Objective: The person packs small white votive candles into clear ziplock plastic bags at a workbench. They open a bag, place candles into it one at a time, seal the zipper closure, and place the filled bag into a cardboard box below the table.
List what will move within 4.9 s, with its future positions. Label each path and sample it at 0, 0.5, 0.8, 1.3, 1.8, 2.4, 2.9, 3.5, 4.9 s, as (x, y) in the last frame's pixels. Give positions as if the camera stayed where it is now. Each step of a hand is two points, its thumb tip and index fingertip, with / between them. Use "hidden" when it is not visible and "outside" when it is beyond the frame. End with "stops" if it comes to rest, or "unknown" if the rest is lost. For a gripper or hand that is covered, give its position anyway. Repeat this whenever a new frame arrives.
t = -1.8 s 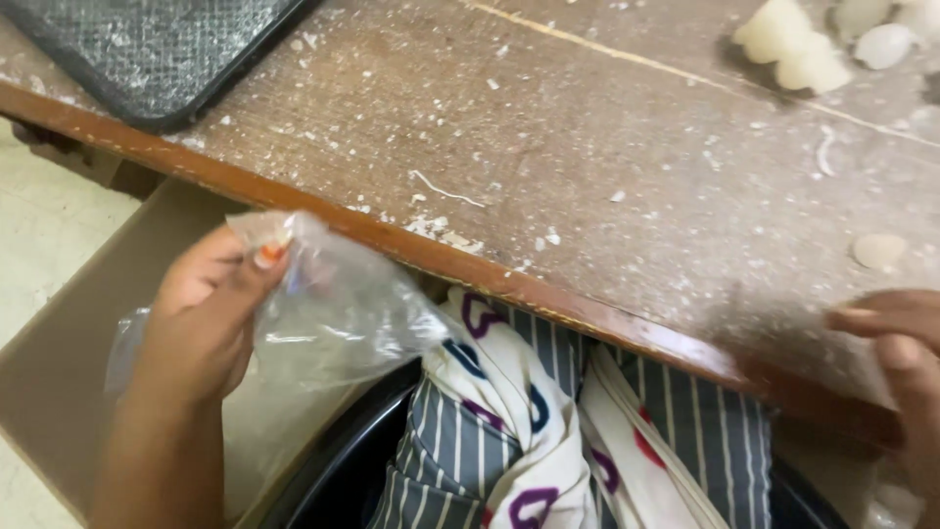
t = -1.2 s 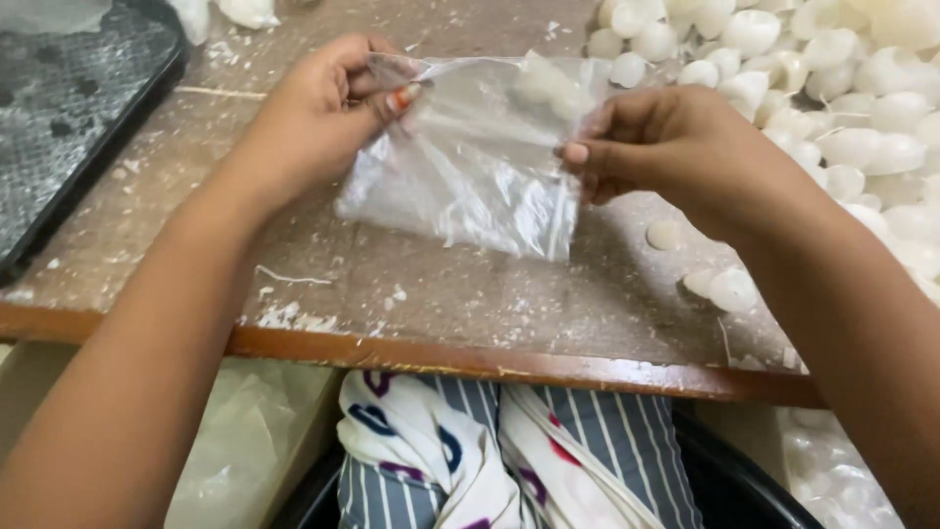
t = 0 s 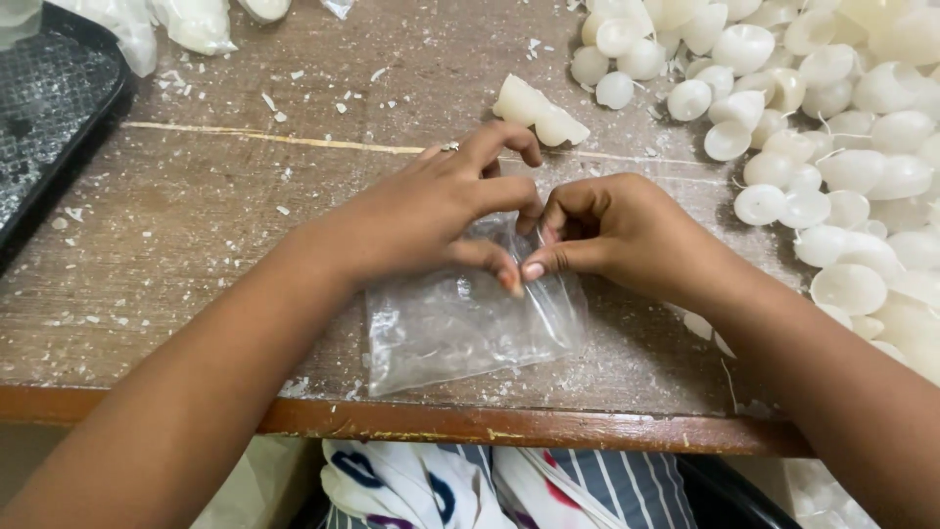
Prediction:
clear ziplock bag: (470, 309) (499, 291) (498, 250) (497, 212) (511, 186) (503, 171) (538, 216) (548, 230) (546, 235)
pair of small white votive candles: (764, 188) (764, 188) (764, 188) (764, 188) (764, 188) (764, 188) (745, 191) (729, 193) (649, 150)
left hand: (518, 282)/(522, 229) (532, 242)/(521, 212) (521, 192)/(517, 176) (499, 235)/(505, 195) (523, 244)/(524, 201) (534, 225)/(533, 206) (526, 221)/(522, 200) (540, 239)/(536, 216) (542, 236)/(533, 221)
right hand: (533, 268)/(549, 260) (544, 214)/(550, 222) (540, 224)/(565, 188) (542, 255)/(526, 237) (544, 250)/(536, 238) (559, 266)/(507, 241) (632, 227)/(606, 224) (738, 228)/(751, 154) (633, 204)/(632, 152)

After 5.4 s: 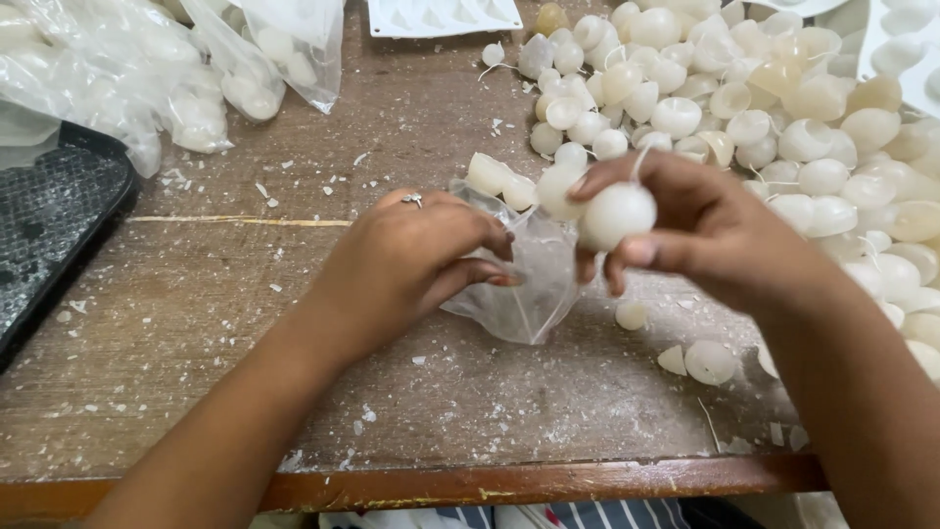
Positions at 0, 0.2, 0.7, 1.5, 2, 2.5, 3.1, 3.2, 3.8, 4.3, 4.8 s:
clear ziplock bag: (517, 276) (489, 273) (497, 259) (502, 260) (506, 273) (527, 244) (499, 267) (491, 262) (518, 234) (517, 238) (514, 247)
pair of small white votive candles: (593, 206) (543, 251) (517, 277) (517, 277) (511, 286) (490, 298) (456, 318) (454, 317) (484, 289) stops
small white votive candle: (658, 180) (658, 180) (626, 204) (595, 227) (567, 250) (535, 275) (502, 292) (497, 283) (551, 278) stops
left hand: (509, 278)/(501, 255) (497, 261)/(495, 241) (493, 268)/(496, 250) (493, 270)/(490, 255) (501, 285)/(504, 259) (554, 352)/(531, 299) (476, 235)/(459, 226) (459, 216)/(449, 208) (437, 193)/(428, 159) (431, 197)/(404, 192) (466, 231)/(453, 195)
right hand: (600, 253)/(571, 213) (567, 307)/(529, 255) (579, 229)/(566, 215) (611, 239)/(602, 217) (529, 257)/(532, 247) (578, 205)/(571, 188) (613, 240)/(609, 231) (601, 250)/(598, 231) (633, 189)/(628, 144) (624, 193)/(625, 151) (617, 213)/(627, 208)

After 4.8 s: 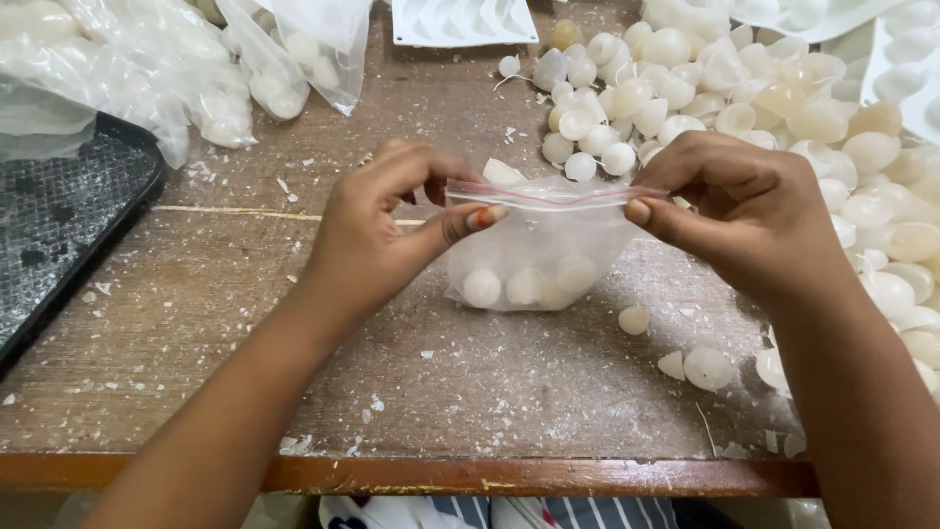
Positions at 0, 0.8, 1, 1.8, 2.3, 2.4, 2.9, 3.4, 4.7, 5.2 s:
clear ziplock bag: (533, 245) (538, 254) (537, 254) (533, 258) (537, 265) (538, 267) (549, 271) (552, 279) (543, 298) (544, 291)
pair of small white votive candles: (504, 288) (503, 288) (504, 288) (499, 292) (502, 295) (504, 297) (509, 302) (509, 305) hidden (510, 309)
left hand: (491, 227)/(477, 194) (493, 217)/(474, 216) (494, 218)/(476, 213) (501, 229)/(487, 226) (504, 243)/(486, 244) (505, 245)/(488, 244) (523, 265)/(505, 251) (520, 270)/(499, 268) (534, 288)/(524, 271) (528, 275)/(505, 261)
right hand: (633, 217)/(642, 213) (621, 225)/(627, 228) (617, 223)/(622, 228) (604, 234)/(603, 230) (604, 239)/(609, 232) (602, 241)/(604, 233) (599, 242)/(606, 234) (587, 259)/(594, 248) (567, 290)/(567, 277) (574, 278)/(581, 262)

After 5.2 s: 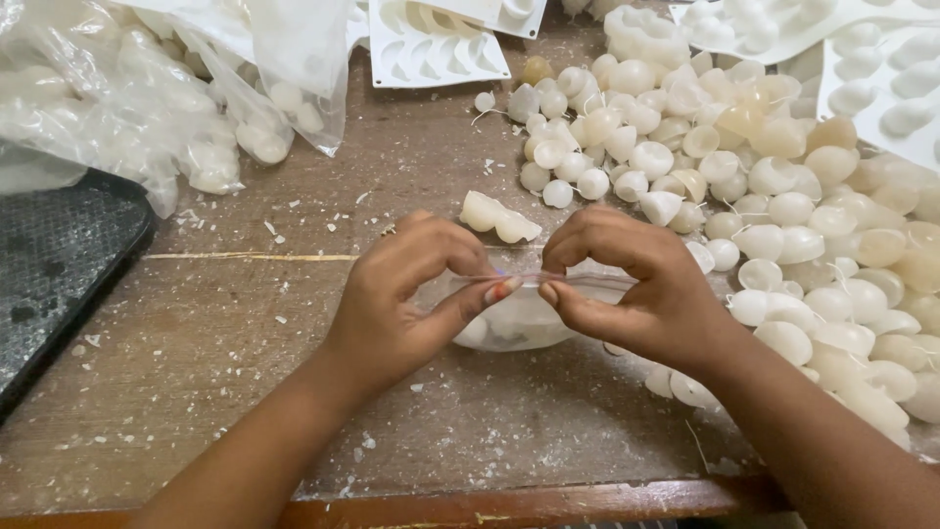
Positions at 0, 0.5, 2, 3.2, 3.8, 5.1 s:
clear ziplock bag: (521, 312) (520, 319) (525, 304) (519, 303) (525, 298) (510, 340)
left hand: (505, 297)/(483, 285) (508, 305)/(479, 301) (489, 286)/(458, 290) (483, 278)/(461, 279) (478, 274)/(457, 277) (505, 333)/(468, 330)
right hand: (550, 297)/(555, 282) (541, 307)/(548, 291) (567, 288)/(556, 277) (580, 279)/(573, 282) (597, 263)/(595, 263) (539, 341)/(563, 329)

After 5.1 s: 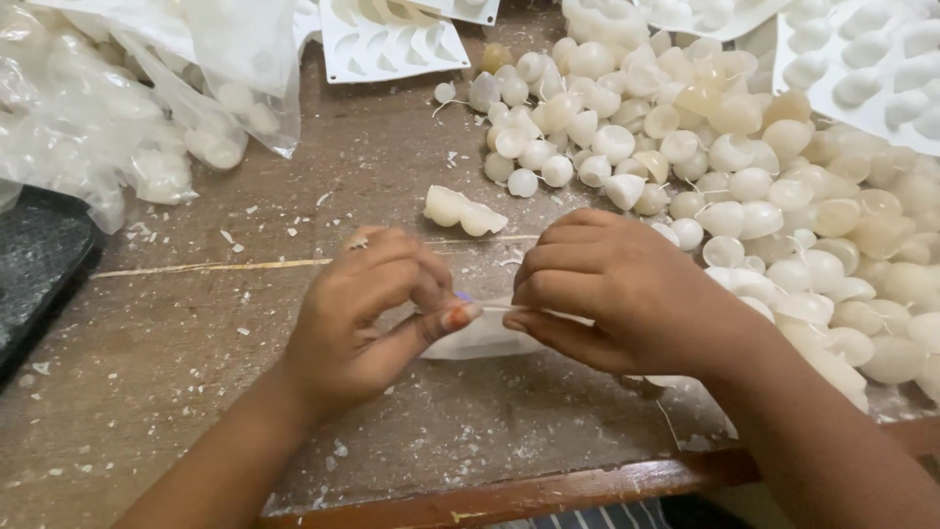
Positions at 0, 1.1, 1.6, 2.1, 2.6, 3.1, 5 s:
clear ziplock bag: (485, 332) (836, 391) outside outside (914, 517) (914, 517) hidden
right hand: (505, 332)/(528, 318) outside outside outside outside outside/(879, 512) unknown

